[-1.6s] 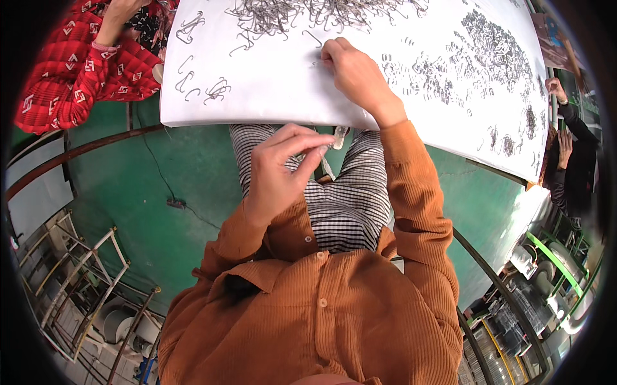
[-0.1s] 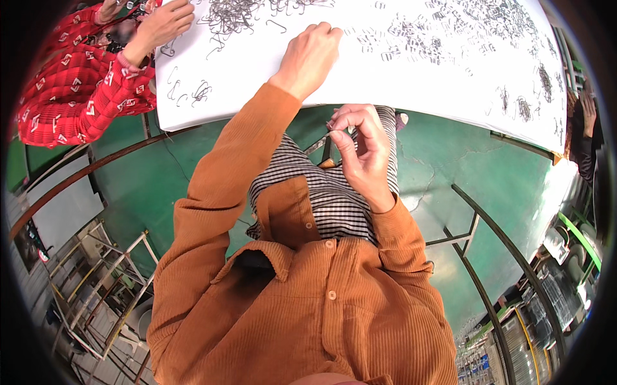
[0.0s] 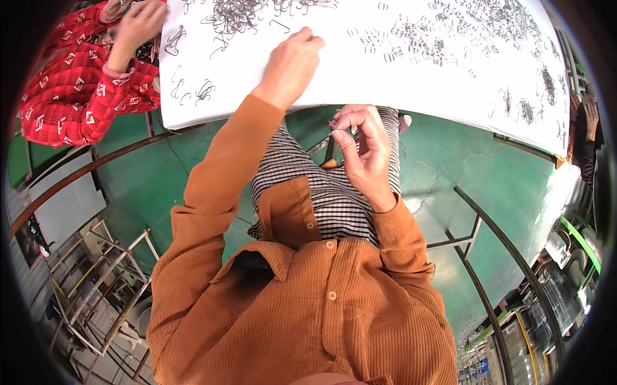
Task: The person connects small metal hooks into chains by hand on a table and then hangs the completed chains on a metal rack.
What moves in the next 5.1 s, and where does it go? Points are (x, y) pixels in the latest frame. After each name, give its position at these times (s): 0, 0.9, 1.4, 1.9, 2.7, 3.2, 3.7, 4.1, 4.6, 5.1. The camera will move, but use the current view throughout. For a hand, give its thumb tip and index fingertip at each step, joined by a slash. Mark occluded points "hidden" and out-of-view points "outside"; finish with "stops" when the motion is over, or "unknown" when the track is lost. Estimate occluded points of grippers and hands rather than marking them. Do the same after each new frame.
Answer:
chain of metal hooks and buckles: (333, 125) (290, 115) (294, 119) (303, 117) (311, 139) (303, 106) (289, 113) (290, 119) (295, 116) (304, 143)
left hand: (315, 51)/(318, 42) (279, 120)/(273, 113) (286, 123)/(281, 116) (298, 124)/(293, 118) (313, 57)/(315, 48) (289, 101)/(290, 93) (281, 117)/(278, 108) (281, 124)/(279, 117) (290, 123)/(287, 115) (352, 47)/(358, 39)
right hand: (329, 131)/(338, 128) (306, 36)/(305, 35) (303, 71)/(301, 66) (304, 114)/(309, 111) (320, 133)/(326, 129) (311, 112)/(315, 109) (325, 48)/(324, 44) (329, 21)/(330, 18) (303, 114)/(304, 110) (313, 134)/(315, 131)

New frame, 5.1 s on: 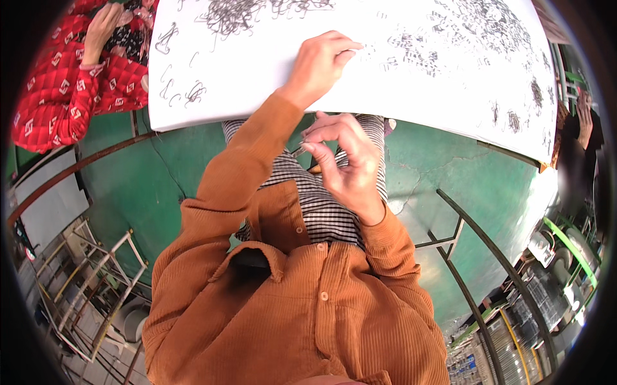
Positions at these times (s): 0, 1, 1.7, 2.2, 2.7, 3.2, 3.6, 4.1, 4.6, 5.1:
chain of metal hooks and buckles: (299, 150) (305, 143) (300, 115) (295, 121) (298, 124) (321, 104) (382, 130) (476, 236) (469, 322) (427, 377)
left hand: (349, 54)/(355, 47) (275, 73)/(271, 63) (283, 122)/(280, 106) (277, 134)/(274, 128) (281, 139)/(276, 125) (296, 146)/(292, 123) (267, 125)/(273, 110) (421, 129)/(431, 126) (424, 104)/(465, 117) (425, 97)/(465, 107)
right hand: (308, 142)/(311, 139) (307, 141)/(311, 138) (300, 126)/(303, 121) (331, 12)/(334, 13) (311, 114)/(310, 111) (313, 136)/(317, 132) (444, 195)/(454, 199) (532, 369)/(534, 368) outside outside

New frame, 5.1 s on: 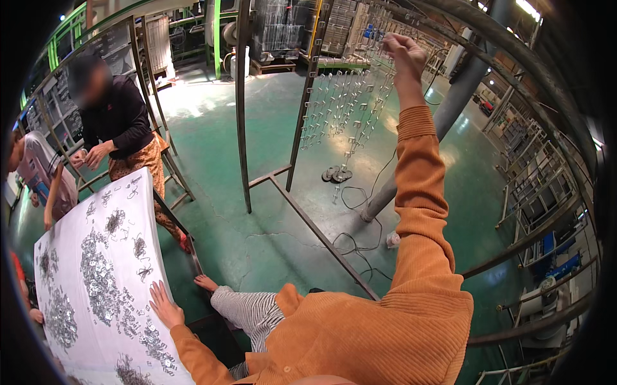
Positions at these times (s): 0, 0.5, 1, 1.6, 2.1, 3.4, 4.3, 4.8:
chain of metal hooks and buckles: (367, 125) (382, 101) (383, 93) (379, 112) hidden hidden hidden hidden
right hand: (387, 34)/(388, 34) (416, 16)/(417, 17) (413, 3)/(412, 5) (419, 19)/(419, 20) (275, 125)/(278, 125) (160, 377)/(160, 377) outside outside

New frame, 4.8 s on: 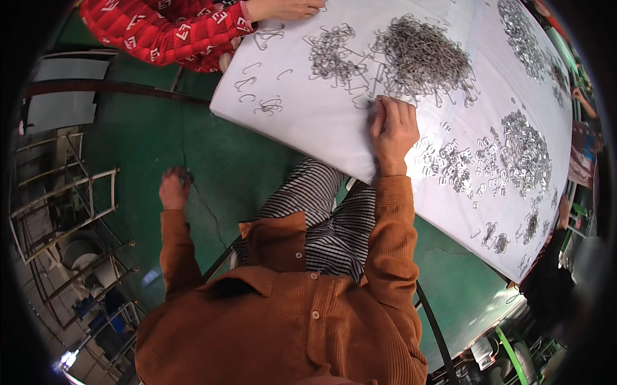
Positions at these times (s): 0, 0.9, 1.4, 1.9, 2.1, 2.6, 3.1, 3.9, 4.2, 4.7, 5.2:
short chain of metal hooks and buckles: hidden hidden hidden hidden hidden hidden (393, 209) (403, 166) (391, 231) (417, 192) (407, 178)
left hand: (190, 179)/(188, 173) (218, 78)/(215, 67) (217, 78)/(216, 69) (215, 69)/(215, 61) (211, 73)/(213, 65) (222, 74)/(223, 65) (347, 98)/(348, 93) (500, 184)/(503, 184) (412, 143)/(417, 138) (406, 166)/(408, 157) (398, 178)/(409, 161)
right hand: (380, 103)/(381, 98) (293, 69)/(295, 66) (349, 160)/(346, 152) (507, 244)/(510, 243) (479, 210)/(485, 205) (376, 108)/(383, 105) (397, 211)/(399, 208) (405, 174)/(407, 170) (391, 231)/(395, 231) (414, 192)/(416, 193) (411, 176)/(414, 179)

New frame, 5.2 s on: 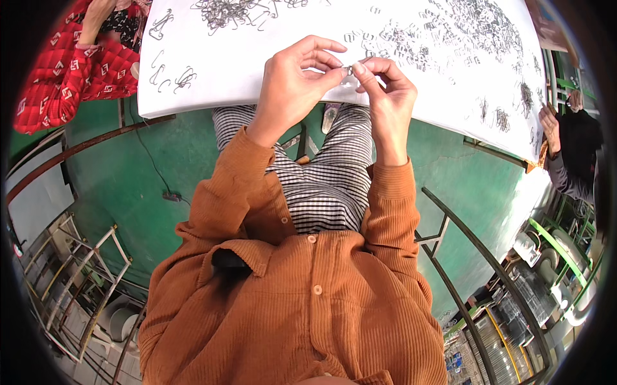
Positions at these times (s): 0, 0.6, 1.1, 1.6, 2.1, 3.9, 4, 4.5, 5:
short chain of metal hooks and buckles: (351, 70) (362, 87) (297, 54) (207, 72) (291, 42) (308, 114) (300, 109) (277, 118) (287, 125)
left hand: (341, 73)/(344, 52) (345, 43)/(348, 33) (284, 56)/(286, 45) (201, 77)/(200, 64) (284, 50)/(280, 30) (297, 98)/(303, 87) (287, 106)/(291, 94) (269, 121)/(272, 111) (280, 131)/(280, 121)
right hand: (355, 66)/(360, 68) (365, 82)/(374, 84) (309, 55)/(312, 50) (283, 25)/(285, 24) (302, 42)/(304, 37) (313, 119)/(318, 116) (304, 117)/(309, 113) (310, 56)/(310, 54) (308, 87)/(308, 83)

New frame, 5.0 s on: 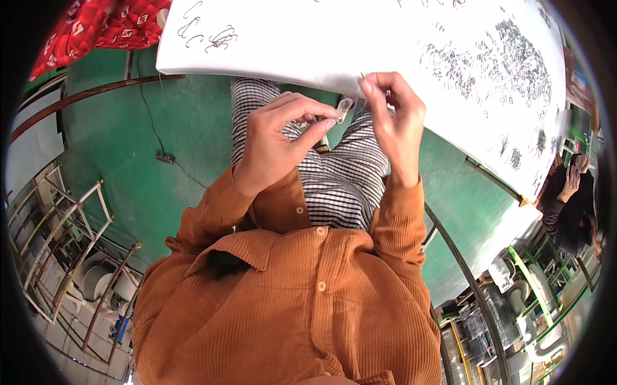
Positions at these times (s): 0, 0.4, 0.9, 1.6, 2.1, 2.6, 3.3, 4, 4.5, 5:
short chain of metal hooks and buckles: (337, 119) (360, 127) (379, 152) (364, 140) (345, 112) (327, 108) (325, 122) (345, 130) (349, 118) (352, 120)
small wire hook: hidden hidden hidden hidden hidden hidden (340, 32) (358, 52) (367, 109) (370, 129)
left hand: (328, 123)/(332, 113) (346, 131)/(350, 121) (416, 69)/(422, 61) (376, 50)/(386, 39) (339, 91)/(349, 67) (316, 108)/(322, 92) (314, 122)/(322, 112) (331, 127)/(340, 118) (338, 122)/(344, 109) (342, 123)/(349, 106)
right hand: (364, 84)/(364, 80) (363, 131)/(370, 124) (376, 157)/(386, 157) (364, 145)/(373, 144) (346, 117)/(354, 114) (348, 87)/(348, 82) (353, 23)/(353, 22) (368, 54)/(363, 52) (371, 116)/(366, 109) (372, 127)/(372, 123)

